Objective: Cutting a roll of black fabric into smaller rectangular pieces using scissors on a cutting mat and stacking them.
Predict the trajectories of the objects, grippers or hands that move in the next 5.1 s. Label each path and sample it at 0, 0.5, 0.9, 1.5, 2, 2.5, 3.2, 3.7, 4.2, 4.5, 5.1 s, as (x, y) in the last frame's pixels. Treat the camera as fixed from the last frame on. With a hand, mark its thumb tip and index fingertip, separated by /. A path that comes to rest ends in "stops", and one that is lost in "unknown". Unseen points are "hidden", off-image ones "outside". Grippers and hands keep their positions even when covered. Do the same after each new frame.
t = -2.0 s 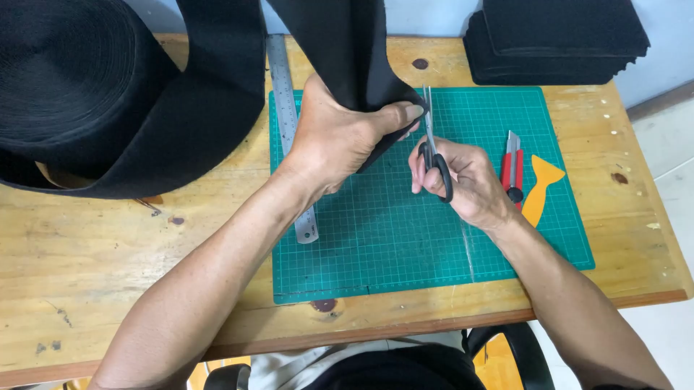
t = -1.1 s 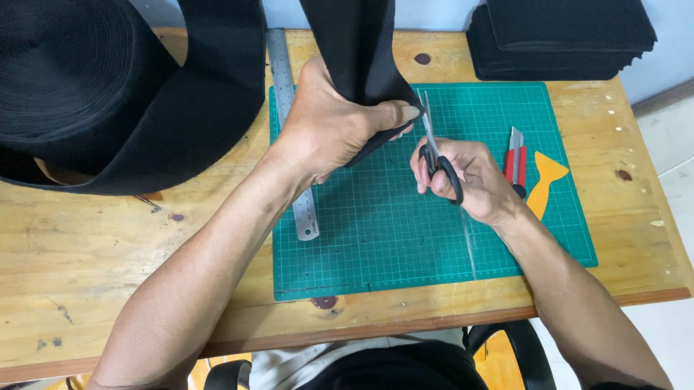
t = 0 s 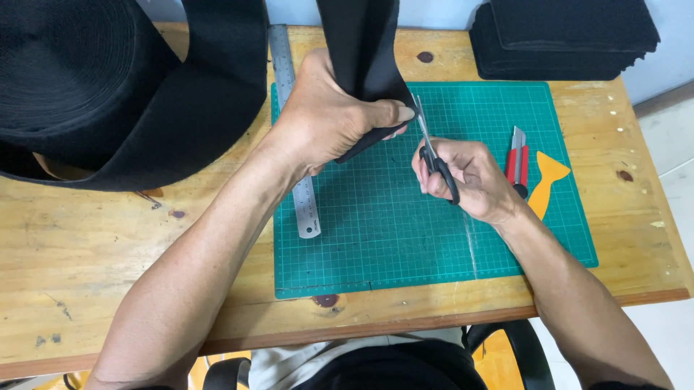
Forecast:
black-handled scissors: (429, 151) (430, 152) (431, 149) (441, 137) (454, 124) (433, 135) (428, 136) (427, 137) (429, 133) (433, 133) (460, 114)
rectangular black fabric piece: (363, 54) (364, 54) (364, 56) (347, 41) (294, 39) (293, 48) (295, 53) (294, 54) (292, 51) (301, 48) (279, 39)
left hand: (414, 113)/(395, 114) (416, 114)/(399, 115) (415, 115)/(396, 115) (417, 81)/(391, 76) (427, 79)/(394, 53) (430, 89)/(390, 96) (424, 92)/(398, 97) (424, 90)/(389, 110) (431, 87)/(400, 112) (428, 92)/(401, 109) (412, 77)/(371, 69)
right hand: (426, 179)/(430, 189) (425, 180)/(430, 191) (426, 181)/(432, 191) (438, 166)/(423, 177) (432, 147)/(430, 158) (418, 158)/(410, 156) (414, 156)/(417, 172) (411, 156)/(414, 175) (421, 153)/(414, 180) (421, 159)/(417, 176) (444, 141)/(426, 159)

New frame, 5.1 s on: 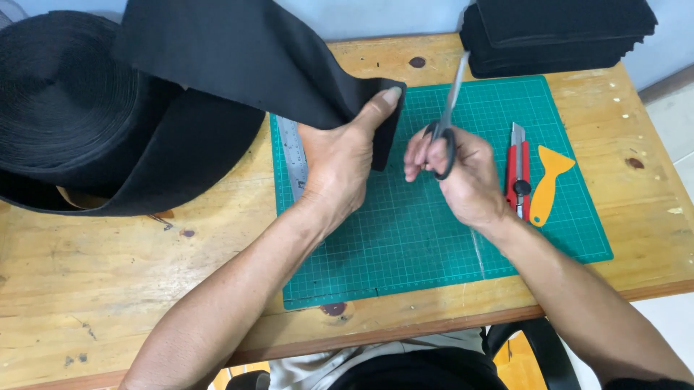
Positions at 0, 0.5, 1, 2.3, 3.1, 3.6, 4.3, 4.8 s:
black-handled scissors: (447, 119) (522, 73) (477, 79) (523, 96) (488, 100) (485, 98) (498, 94) (518, 113)
rectangular black fabric piece: (266, 65) (247, 70) (276, 74) (428, 126) (403, 118) (401, 114) (406, 111) (412, 96)
left hand: (395, 89)/(357, 84) (369, 75)/(328, 62) (396, 98)/(354, 80) (402, 83)/(367, 64) (367, 64)/(387, 63) (372, 89)/(371, 59) (312, 30)/(383, 53) (343, 60)/(388, 100)
right hand: (433, 148)/(419, 165) (510, 99)/(468, 86) (441, 111)/(486, 80) (469, 115)/(514, 116) (445, 124)/(480, 119) (446, 124)/(480, 117) (457, 117)/(495, 108) (465, 128)/(511, 114)

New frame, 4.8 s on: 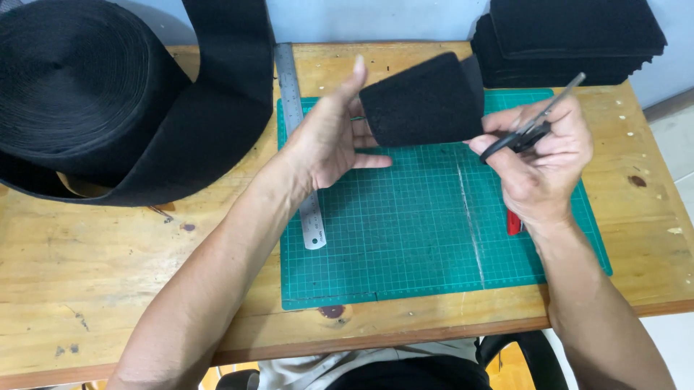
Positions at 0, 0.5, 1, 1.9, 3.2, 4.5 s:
black-handled scissors: (529, 126) (472, 157) (461, 135) (451, 123) (451, 136) (447, 152)
rectangular black fabric piece: (423, 103) (404, 147) (399, 180) (393, 181) (401, 179) (389, 190)
left hand: (358, 63)/(398, 105) (415, 117)/(406, 94) (414, 121)/(413, 112) (414, 115)/(403, 107) (415, 103)/(412, 105) (435, 134)/(420, 104)
right hand: (475, 138)/(522, 127) (435, 182)/(463, 161) (424, 160)/(446, 150) (437, 154)/(433, 146) (476, 163)/(425, 154) (508, 162)/(437, 203)

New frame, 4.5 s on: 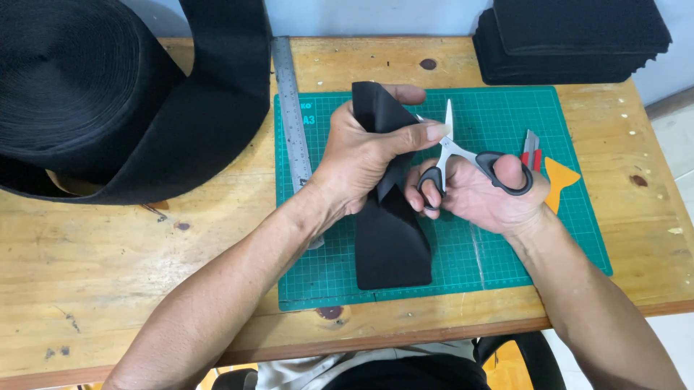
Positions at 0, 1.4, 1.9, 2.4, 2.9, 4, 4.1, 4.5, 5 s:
black-handled scissors: (450, 151) (431, 133) (487, 103) (497, 105) (446, 141) stops
rectangular black fabric piece: (389, 190) (394, 195) (397, 188) (414, 192) (405, 182) stops
left hand: (438, 132)/(421, 100) (425, 116)/(407, 102) (413, 97)/(399, 92) (440, 126)/(435, 122) (416, 107)/(414, 102) (427, 109)/(398, 130) (428, 110)/(398, 126) (424, 105)/(404, 115) (425, 108)/(411, 121)
right hand: (514, 162)/(438, 204) (424, 159)/(479, 127) (459, 137)/(483, 114) (467, 132)/(455, 132) (436, 169)/(415, 139) (437, 172)/(420, 168) (436, 173)/(423, 172) (437, 171)/(423, 176) (442, 175)/(403, 151)

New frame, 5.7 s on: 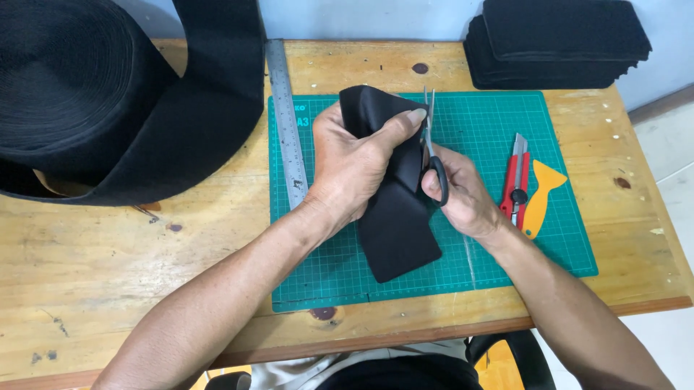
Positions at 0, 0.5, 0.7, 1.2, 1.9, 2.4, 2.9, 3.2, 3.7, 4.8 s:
black-handled scissors: (429, 146) (434, 146) (432, 146) (433, 147) (429, 148) (424, 150) (421, 155) (420, 157) (421, 159) (420, 163)
rectangular black fabric piece: (395, 186) (395, 187) (395, 187) (389, 183) (377, 179) (360, 174) (347, 173) (343, 172) (341, 173) (335, 177)
left hand: (420, 112)/(408, 121) (424, 116)/(405, 130) (422, 114)/(408, 125) (425, 116)/(406, 126) (423, 114)/(411, 115) (417, 118)/(398, 117) (408, 125)/(395, 114) (409, 125)/(393, 116) (407, 130)/(394, 123) (401, 134)/(381, 130)
right hand: (428, 176)/(392, 155) (431, 177)/(396, 151) (429, 175)/(399, 159) (433, 173)/(401, 158) (433, 179)/(414, 186) (427, 183)/(409, 195) (424, 186)/(417, 199) (424, 188)/(417, 200) (427, 191)/(414, 200) (429, 193)/(419, 207)

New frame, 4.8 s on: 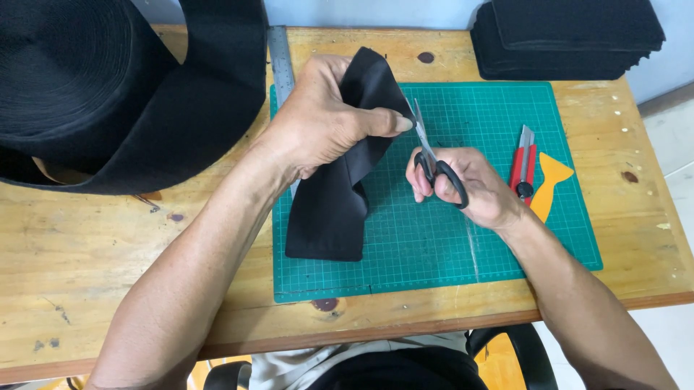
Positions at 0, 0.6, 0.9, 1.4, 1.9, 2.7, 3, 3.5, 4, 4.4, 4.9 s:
black-handled scissors: (428, 153) (425, 152) (479, 115) (570, 103) (477, 93) (476, 56) (546, 44) (461, 92) (442, 115) stops
rectangular black fabric piece: (342, 166) (338, 165) (354, 152) (385, 165) (386, 157) (388, 175) (391, 173) (397, 161) (401, 169) stops
left hand: (410, 122)/(389, 118) (409, 122)/(386, 118) (417, 96)/(378, 106) (438, 103)/(421, 99) (412, 79)/(393, 84) (422, 110)/(410, 104) (420, 102)/(400, 104) (409, 77)/(393, 65) (422, 74)/(402, 80) (423, 70)/(402, 76) (424, 79)/(404, 79)
right hand: (438, 183)/(426, 198) (425, 182)/(425, 195) (466, 149)/(437, 153) (531, 153)/(494, 111) (485, 116)/(433, 132) (440, 91)/(483, 61) (495, 69)/(538, 58) (451, 112)/(437, 132) (421, 125)/(417, 144) (419, 121)/(426, 150) (419, 133)/(424, 156)

